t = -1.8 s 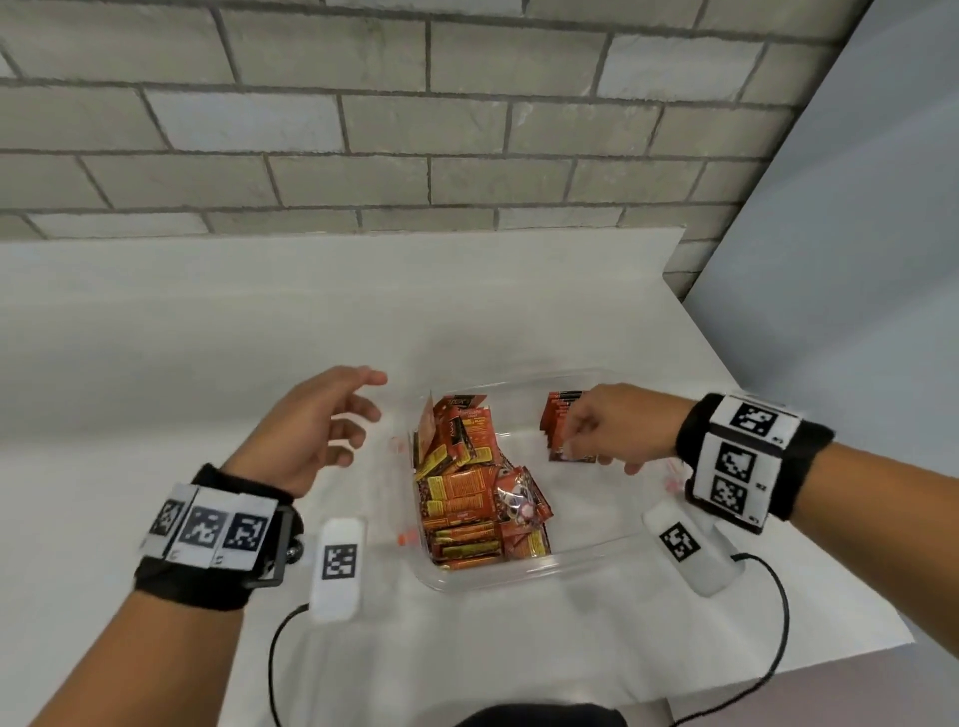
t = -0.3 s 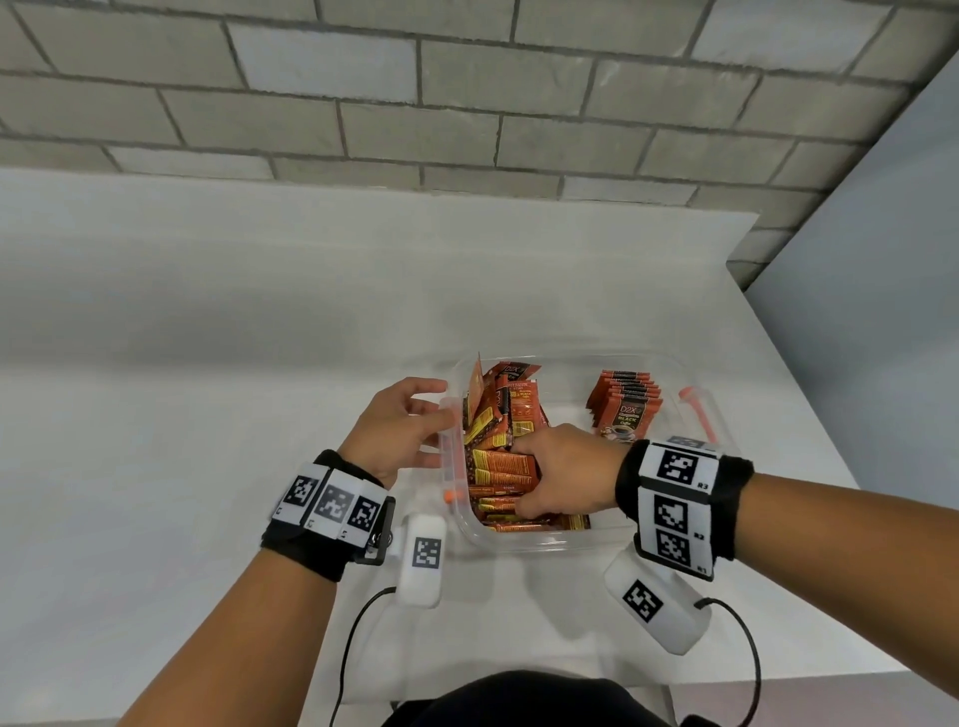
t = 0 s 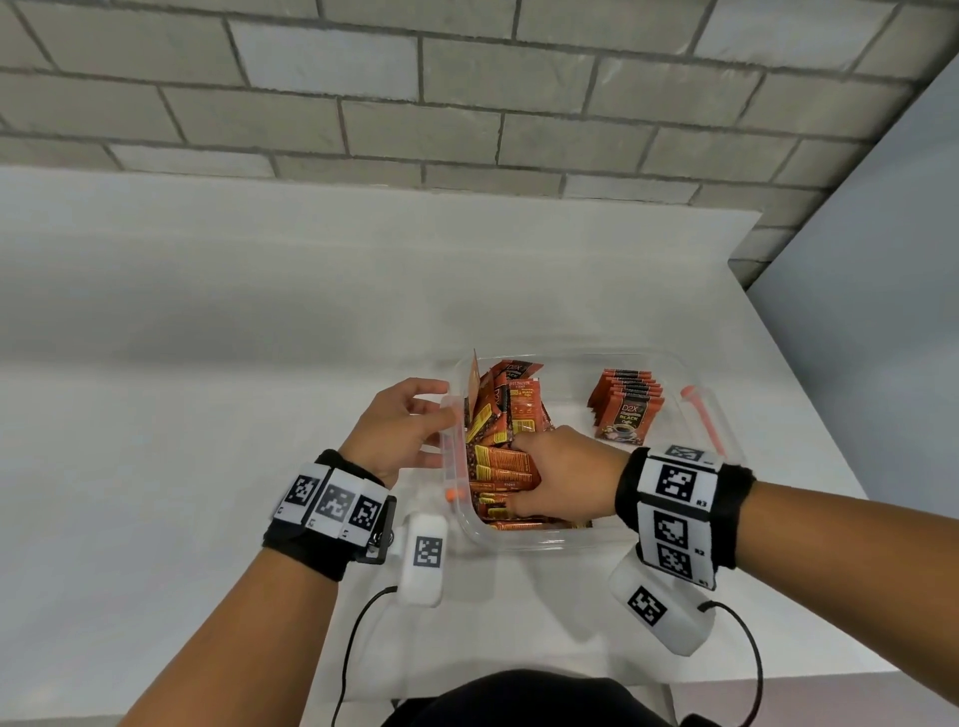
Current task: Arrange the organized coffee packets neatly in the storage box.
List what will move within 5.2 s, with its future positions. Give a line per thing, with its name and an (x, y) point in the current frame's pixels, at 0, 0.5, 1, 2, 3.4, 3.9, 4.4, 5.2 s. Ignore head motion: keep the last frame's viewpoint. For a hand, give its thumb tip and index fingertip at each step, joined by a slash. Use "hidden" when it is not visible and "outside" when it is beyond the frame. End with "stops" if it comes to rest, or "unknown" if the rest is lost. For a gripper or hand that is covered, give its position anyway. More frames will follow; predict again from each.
bunch of orange coffee packets: (502, 475) (503, 477) (496, 474) (523, 462) (555, 416) (518, 437) (448, 392) (434, 391)
orange coffee packet: hidden hidden hidden hidden (511, 596) (511, 596) (511, 596) (526, 614)
left hand: (458, 411)/(453, 386) (458, 411)/(452, 388) (459, 407)/(455, 388) (458, 403)/(448, 392) (461, 368)/(451, 351) (554, 438)/(569, 418) (462, 377)/(483, 351) (439, 371)/(456, 352)
right hand: (503, 501)/(511, 469) (516, 504)/(506, 480) (493, 511)/(498, 484) (513, 486)/(495, 434) (553, 424)/(547, 382) (509, 431)/(495, 388) (522, 515)/(522, 498) (539, 594)/(525, 588)

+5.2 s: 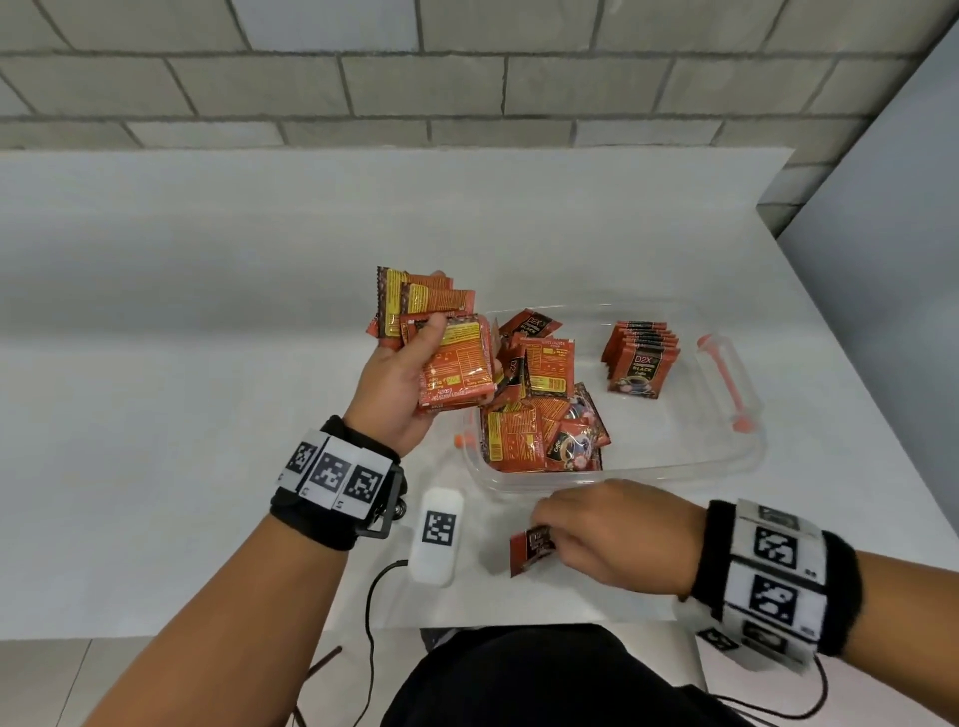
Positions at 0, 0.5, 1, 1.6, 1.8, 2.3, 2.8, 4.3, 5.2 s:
bunch of orange coffee packets: (437, 339) (512, 335) (526, 309) (541, 310) (544, 312) (544, 311) (550, 320) (563, 305) (586, 322)
orange coffee packet: (532, 549) (599, 310) (635, 275) (625, 330) (631, 335) (652, 330) (638, 319) hidden hidden
left hand: (442, 319)/(457, 300) (525, 302)/(539, 303) (529, 274)/(545, 285) (587, 333)/(587, 299) (585, 315)/(587, 290) (577, 323)/(579, 292) (578, 306)/(591, 293) (555, 307)/(568, 285) (577, 296)/(595, 314)
right hand: (544, 531)/(533, 527) (611, 310)/(594, 302) (647, 256)/(641, 257) (588, 318)/(599, 280) (605, 322)/(593, 310) (648, 321)/(644, 303) (630, 319)/(623, 295) (640, 308)/(621, 293) (631, 324)/(610, 307)

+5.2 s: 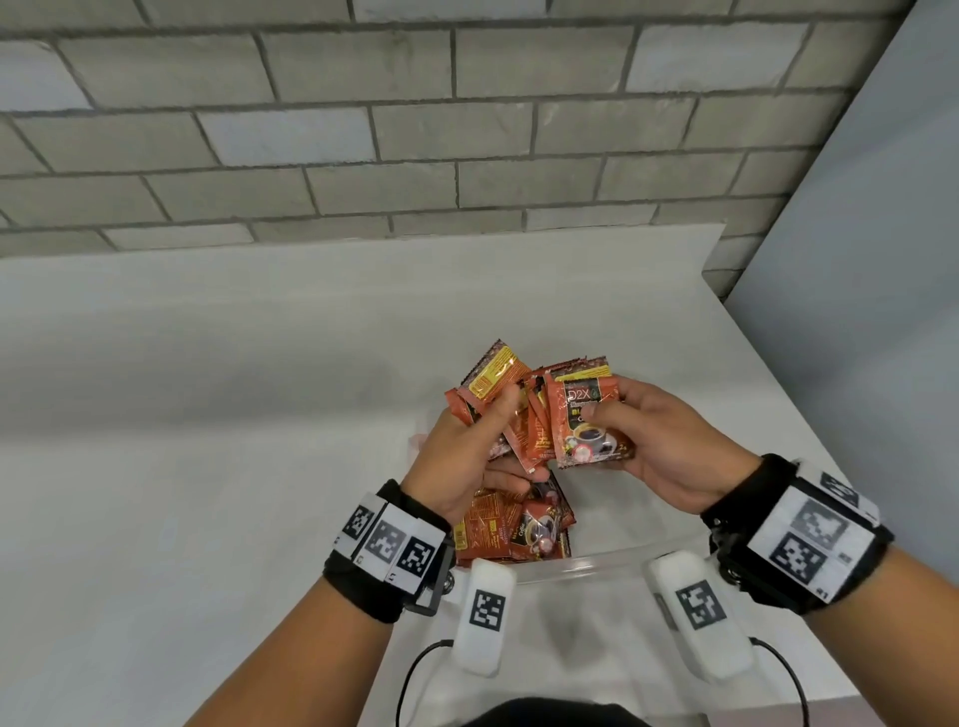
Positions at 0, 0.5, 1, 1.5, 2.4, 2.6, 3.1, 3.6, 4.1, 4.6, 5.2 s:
bunch of orange coffee packets: (532, 409) (549, 407) (547, 399) (520, 404) (550, 417) (549, 417) (536, 416) (519, 424) (430, 435) (419, 444) (423, 443)
orange coffee packet: hidden hidden hidden hidden hidden hidden (552, 411) (586, 407) (600, 444) stops
left hand: (518, 389)/(542, 400) (538, 395)/(557, 410) (565, 375)/(560, 361) (537, 404)/(542, 396) (572, 409)/(592, 394) (580, 425)/(585, 392) (552, 432)/(570, 414) (539, 425)/(551, 372) (432, 427)/(460, 379) (423, 439)/(456, 391) (424, 438)/(458, 389)
right hand: (575, 409)/(555, 393) (582, 397)/(564, 382) (546, 401)/(524, 381) (515, 421)/(554, 312) (526, 488)/(529, 338) (526, 483)/(530, 344) (514, 454)/(526, 344) (601, 393)/(582, 351) (627, 446)/(628, 444) (632, 436)/(627, 433) (624, 417)/(622, 426)

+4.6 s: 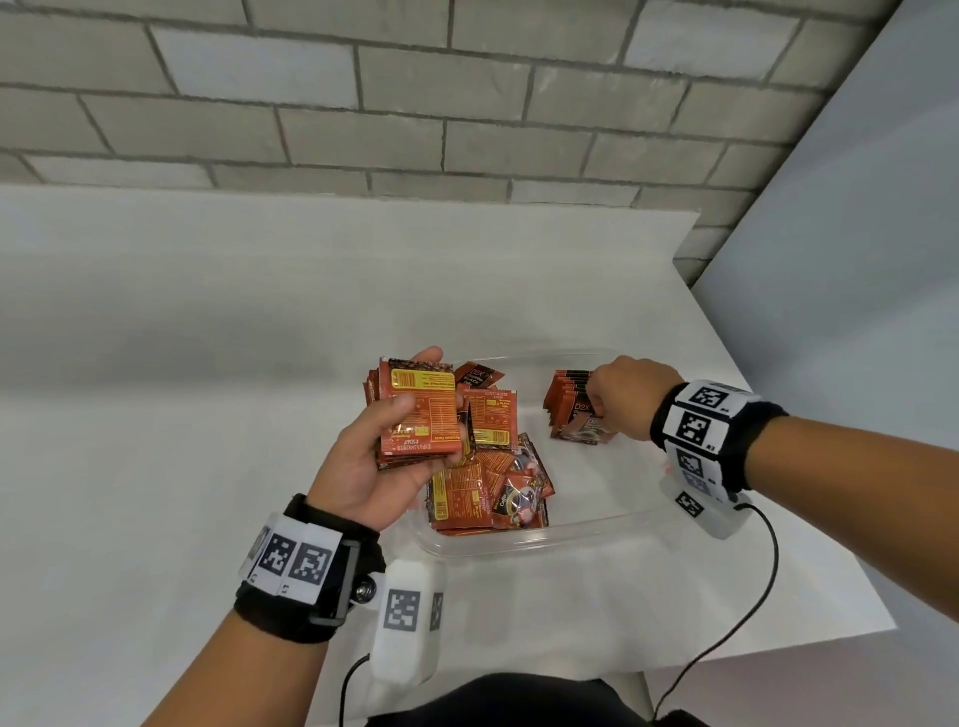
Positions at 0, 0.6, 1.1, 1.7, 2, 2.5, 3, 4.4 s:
bunch of orange coffee packets: (415, 409) (419, 409) (455, 414) (502, 411) (484, 407) (497, 415) (472, 406) (493, 413)
orange coffee packet: hidden hidden hidden (564, 386) (529, 403) (548, 436) (586, 416) (589, 420)
left hand: (425, 403)/(451, 358) (426, 402)/(454, 356) (466, 420)/(481, 372) (509, 376)/(537, 373) (512, 416)/(527, 361) (544, 434)/(536, 377) (502, 398)/(500, 365) (510, 417)/(512, 373)
right hand: (612, 412)/(606, 409) (606, 392)/(606, 401) (542, 377)/(548, 361) (569, 390)/(583, 380) (550, 436)/(535, 393) (563, 407)/(545, 391) (611, 424)/(605, 423) (546, 365)/(543, 349)

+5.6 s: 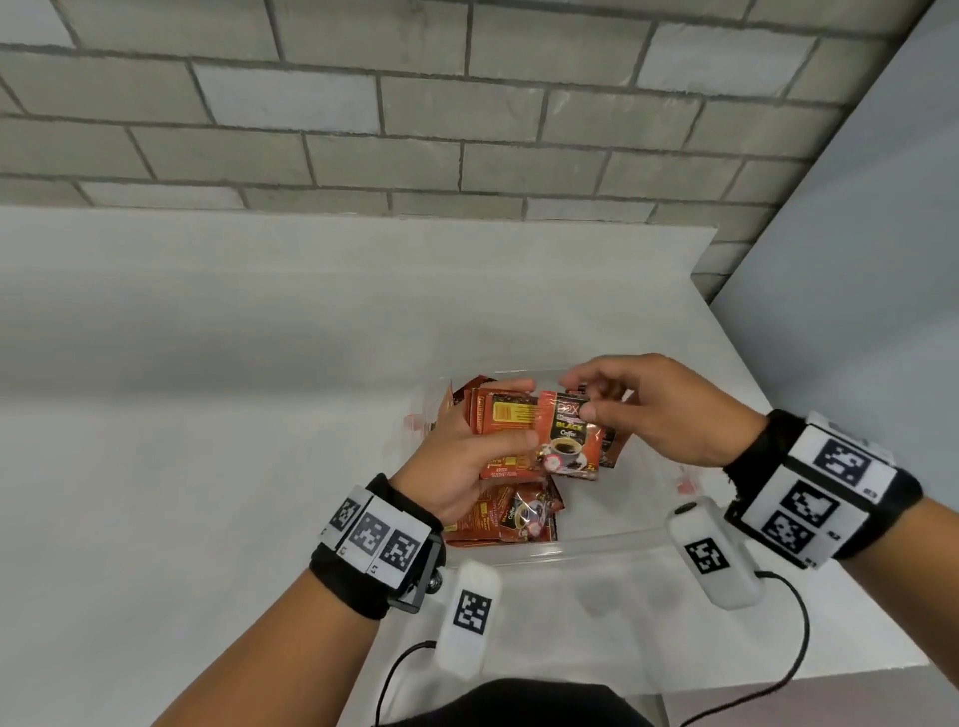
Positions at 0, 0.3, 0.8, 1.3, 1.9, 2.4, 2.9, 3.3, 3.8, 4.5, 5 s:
bunch of orange coffee packets: (502, 432) (491, 433) (483, 437) (485, 435) (489, 436) (509, 438) (489, 425) (499, 433) (482, 433) stops
orange coffee packet: (569, 438) (607, 440) (599, 441) (599, 443) (604, 449) (604, 459) (604, 459) (604, 459) hidden hidden hidden
orange coffee packet: hidden hidden hidden hidden hidden (535, 443) (533, 427) (552, 447) (620, 460) (600, 448) (597, 446)
left hand: (542, 445)/(539, 390) (526, 432)/(520, 392) (511, 428)/(510, 392) (513, 427)/(511, 390) (517, 426)/(517, 390) (549, 435)/(545, 397) (528, 414)/(535, 393) (537, 430)/(540, 384) (502, 413)/(516, 401) (503, 411)/(515, 394) (500, 410)/(512, 393)
right hand: (577, 410)/(557, 385) (631, 428)/(629, 425) (623, 435)/(619, 434) (623, 427)/(617, 431) (619, 427)/(622, 420) (550, 434)/(538, 389) (547, 476)/(553, 454) (551, 424)/(531, 383) (633, 449)/(622, 444) (629, 443)/(626, 444) (621, 431)/(619, 435)

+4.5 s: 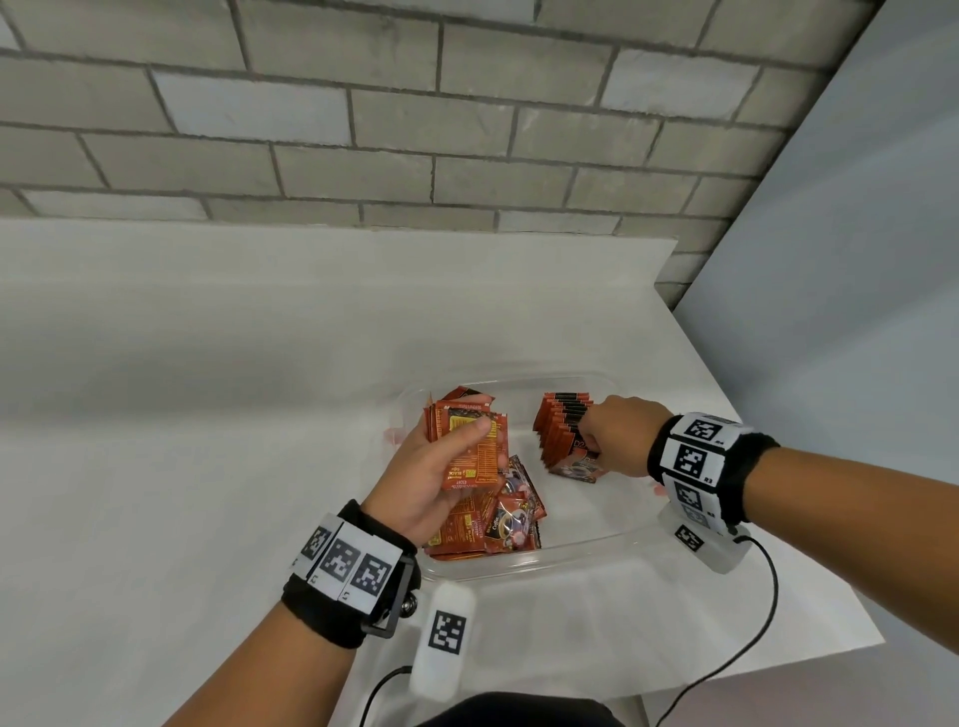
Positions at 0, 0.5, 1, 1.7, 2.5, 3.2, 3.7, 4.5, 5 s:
bunch of orange coffee packets: (466, 444) (464, 445) (463, 443) (485, 450) (477, 444) (470, 443) (456, 443) (460, 438) (494, 449)
orange coffee packet: hidden hidden hidden (518, 457) (526, 447) (589, 461) (578, 455) (584, 461) (580, 472)
left hand: (488, 422)/(497, 404) (484, 421)/(494, 404) (482, 421)/(493, 409) (521, 452)/(520, 406) (525, 443)/(518, 396) (497, 433)/(498, 404) (484, 431)/(485, 398) (480, 419)/(487, 401) (522, 447)/(528, 407)
right hand: (606, 448)/(603, 450) (598, 437)/(596, 441) (598, 439)/(594, 434) (531, 438)/(514, 386) (539, 425)/(528, 387) (607, 470)/(601, 469) (602, 448)/(601, 446) (591, 445)/(596, 430) (524, 445)/(508, 400)

